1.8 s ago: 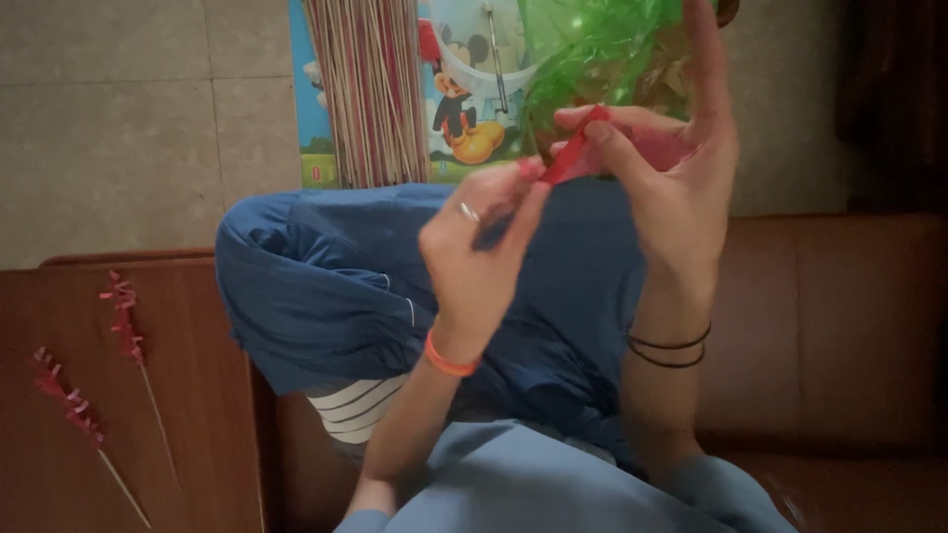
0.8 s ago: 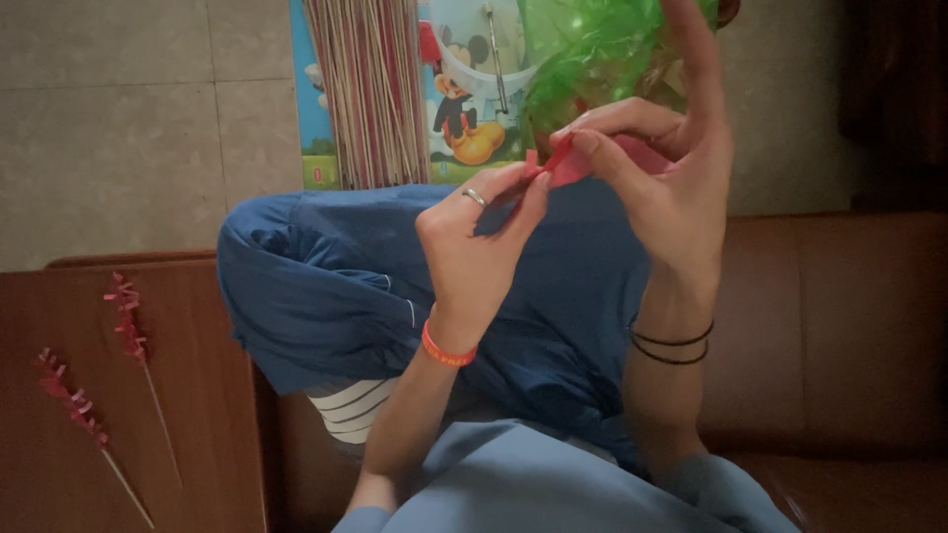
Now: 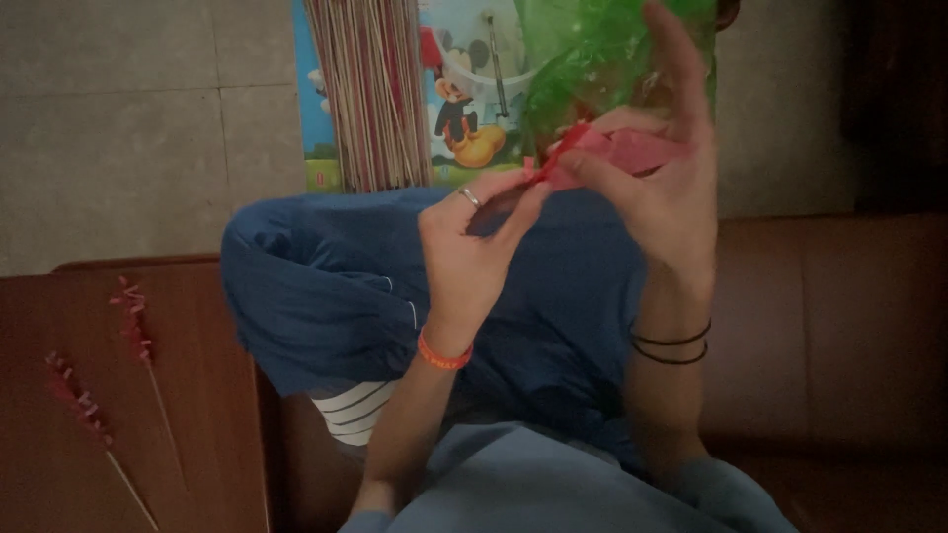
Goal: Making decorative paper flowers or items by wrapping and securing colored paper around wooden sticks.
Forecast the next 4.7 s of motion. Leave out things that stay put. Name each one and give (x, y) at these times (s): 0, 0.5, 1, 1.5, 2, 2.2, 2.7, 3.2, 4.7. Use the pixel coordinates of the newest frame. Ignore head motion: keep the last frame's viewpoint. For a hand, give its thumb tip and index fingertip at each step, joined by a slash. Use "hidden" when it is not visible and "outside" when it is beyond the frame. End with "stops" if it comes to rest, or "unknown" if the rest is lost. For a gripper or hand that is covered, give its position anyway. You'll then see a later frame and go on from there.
red paper flag on a stick: (575, 157) (591, 146) (448, 160) (53, 294) (75, 341) (95, 340) (86, 381) stops
green plastic bag: (610, 62) (610, 62) (610, 62) (610, 62) (610, 62) (610, 62) (615, 60) (619, 58) (626, 81)
left hand: (540, 196)/(529, 170) (542, 212)/(538, 190) (425, 237)/(431, 218) (87, 320)/(113, 318) (120, 351)/(116, 357) (101, 351)/(101, 364) (266, 196)/(270, 192) (407, 117)/(392, 103) (384, 116)/(403, 96)
right hand: (569, 159)/(664, 13) (583, 146)/(688, 3) (539, 176)/(597, 35) (481, 197)/(475, 145) (466, 204)/(473, 140) (475, 193)/(475, 138) (511, 169)/(490, 142) (587, 112)/(592, 86) (581, 153)/(586, 118)

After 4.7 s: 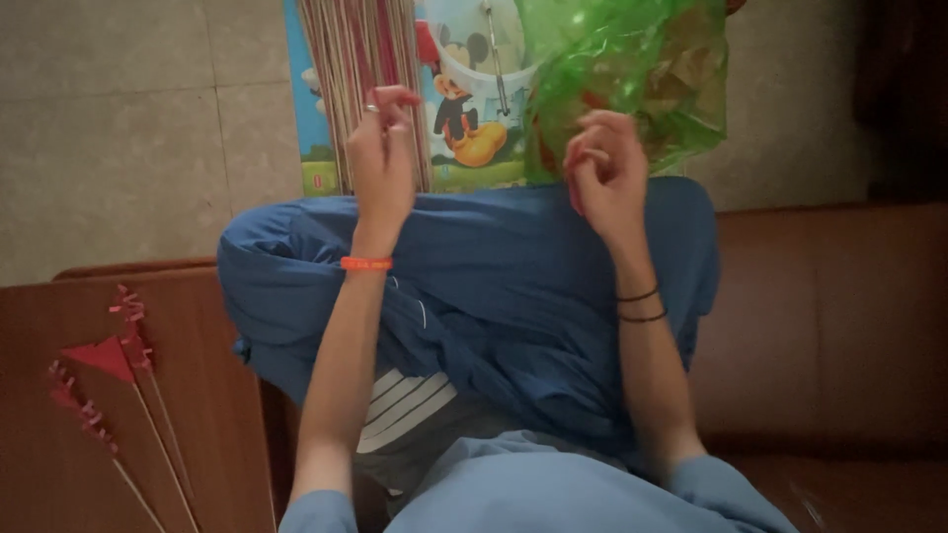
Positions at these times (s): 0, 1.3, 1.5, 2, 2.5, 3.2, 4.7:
red paper triangle: (578, 190) (573, 166) (570, 163) (574, 155) (593, 135) (611, 129) (620, 109)
dark glue applicator stick: (498, 62) (538, 79) (534, 68) (528, 68) (565, 48) (566, 50) (582, 44)
left hand: (395, 118)/(412, 99) (435, 135)/(433, 106) (432, 143)/(432, 113) (432, 139)/(431, 116) (436, 153)/(436, 127) (432, 147)/(431, 127) (427, 135)/(437, 126)
right hand: (584, 151)/(588, 117) (587, 114)/(570, 113) (577, 115)/(562, 103) (576, 117)/(558, 104) (607, 77)/(588, 63) (625, 76)/(601, 54) (631, 66)/(624, 32)

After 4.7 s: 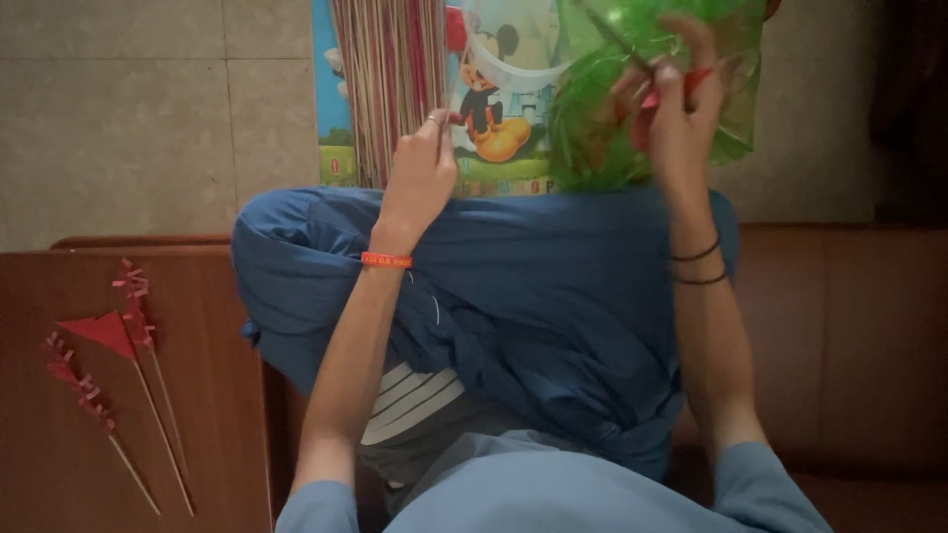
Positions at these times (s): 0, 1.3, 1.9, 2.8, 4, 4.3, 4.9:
red paper triangle: (652, 111) (567, 139) (565, 143) outside (758, 3) (765, 14) (723, 31)
thin wooden stick with red tint: (461, 71) (461, 59) (481, 54) (606, 79) (599, 78) (601, 92) (604, 69)
dark glue applicator stick: (619, 40) (596, 54) stops
left hand: (448, 125)/(457, 116) (519, 154)/(513, 135) (523, 158)/(520, 146) (532, 177)/(553, 181) (519, 182)/(532, 193) (496, 182)/(511, 148) (608, 89)/(598, 29)
right hand: (668, 67)/(665, 30) (557, 147)/(604, 90) (543, 168)/(578, 102) outside outside outside (639, 28)/outside

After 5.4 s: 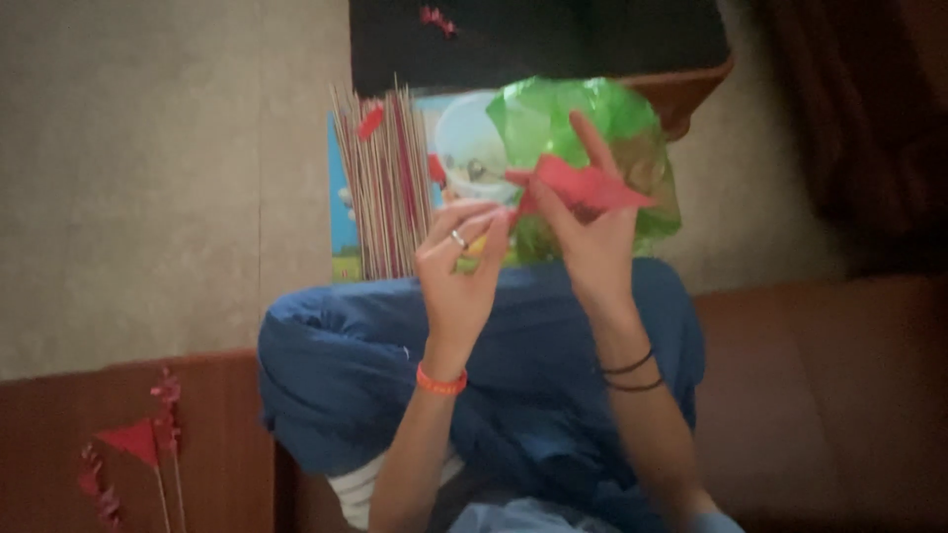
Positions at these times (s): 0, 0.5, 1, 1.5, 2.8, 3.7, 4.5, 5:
red paper triangle: (581, 185) (580, 191) (558, 187) (561, 189) (530, 205) (531, 201) (535, 212) (539, 213)
thin wooden stick with red tint: (511, 225) (511, 226) hidden hidden (484, 271) (485, 268) (485, 283) hidden
left hand: (502, 221)/(502, 208) (507, 211)/(512, 197) (508, 213)/(506, 197) (508, 216)/(504, 198) (510, 226)/(512, 205) (510, 222)/(507, 205) (520, 212)/(514, 197) (522, 224)/(513, 209)
right hand: (533, 186)/(577, 114) (531, 193)/(560, 120) (537, 201)/(575, 104) (538, 184)/(591, 88) (530, 188)/(551, 93) (537, 211)/(539, 109) (532, 199)/(546, 106) (537, 197)/(556, 105)

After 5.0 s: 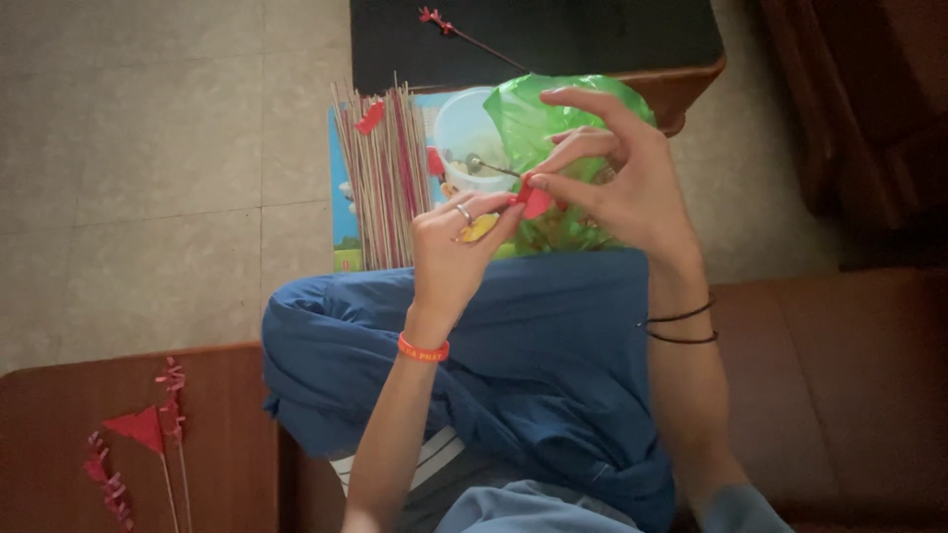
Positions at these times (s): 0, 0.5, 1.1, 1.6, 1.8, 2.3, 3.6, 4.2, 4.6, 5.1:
red paper triangle: (535, 197) (537, 198) (533, 197) (529, 196) (530, 197) (525, 201) (149, 444) (183, 408) (166, 429) (171, 444)
thin wooden stick with red tint: hidden hidden hidden hidden hidden hidden (210, 528) (210, 490) (193, 507) (177, 518)
left hand: (519, 209)/(510, 195) (519, 225)/(512, 210) (511, 222)/(506, 208) (508, 222)/(502, 210) (513, 224)/(499, 201) (514, 213)/(503, 199) (162, 439)/(159, 440) (197, 426)/(190, 433) (178, 439)/(162, 446) (237, 284)/(243, 274)
right hand: (532, 181)/(547, 91) (541, 176)/(557, 86) (536, 187)/(536, 111) (530, 189)/(530, 97) (531, 183)/(536, 88) (529, 211)/(521, 102) (534, 272)/(518, 262) (531, 269)/(516, 264) (519, 267)/(506, 267) (506, 292)/(493, 285)

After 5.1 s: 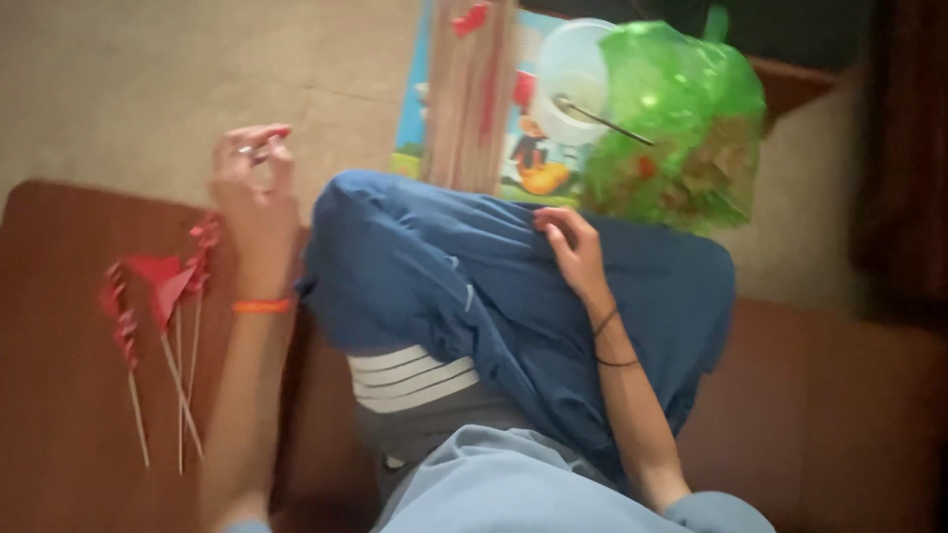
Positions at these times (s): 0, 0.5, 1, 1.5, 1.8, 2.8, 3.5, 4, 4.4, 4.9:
green plastic bag: (678, 130) (678, 130) (690, 149) (694, 164) (695, 160) (683, 150) (676, 153) stops
bunch of red fringed paper: hidden hidden (663, 177) (663, 177) (663, 177) (663, 177) (663, 177) (663, 177) (663, 160) (643, 178)
left hand: (269, 145)/(277, 134) (512, 144)/(496, 136) (493, 159)/(483, 147) (492, 163)/(483, 153) (494, 159)/(484, 159) (544, 126)/(538, 124) (539, 134)/(534, 129) (536, 127)/(530, 121) (537, 132)/(532, 126) (539, 137)/(536, 133)
right hand: (552, 226)/(540, 214) (623, 214)/(628, 195) (674, 200)/(753, 184) (734, 236)/(778, 232) (749, 263)/(818, 246) (626, 220)/(642, 199) (740, 241)/(719, 220) (733, 169)/(744, 158) (679, 162)/(686, 158) (656, 179)/(682, 187)

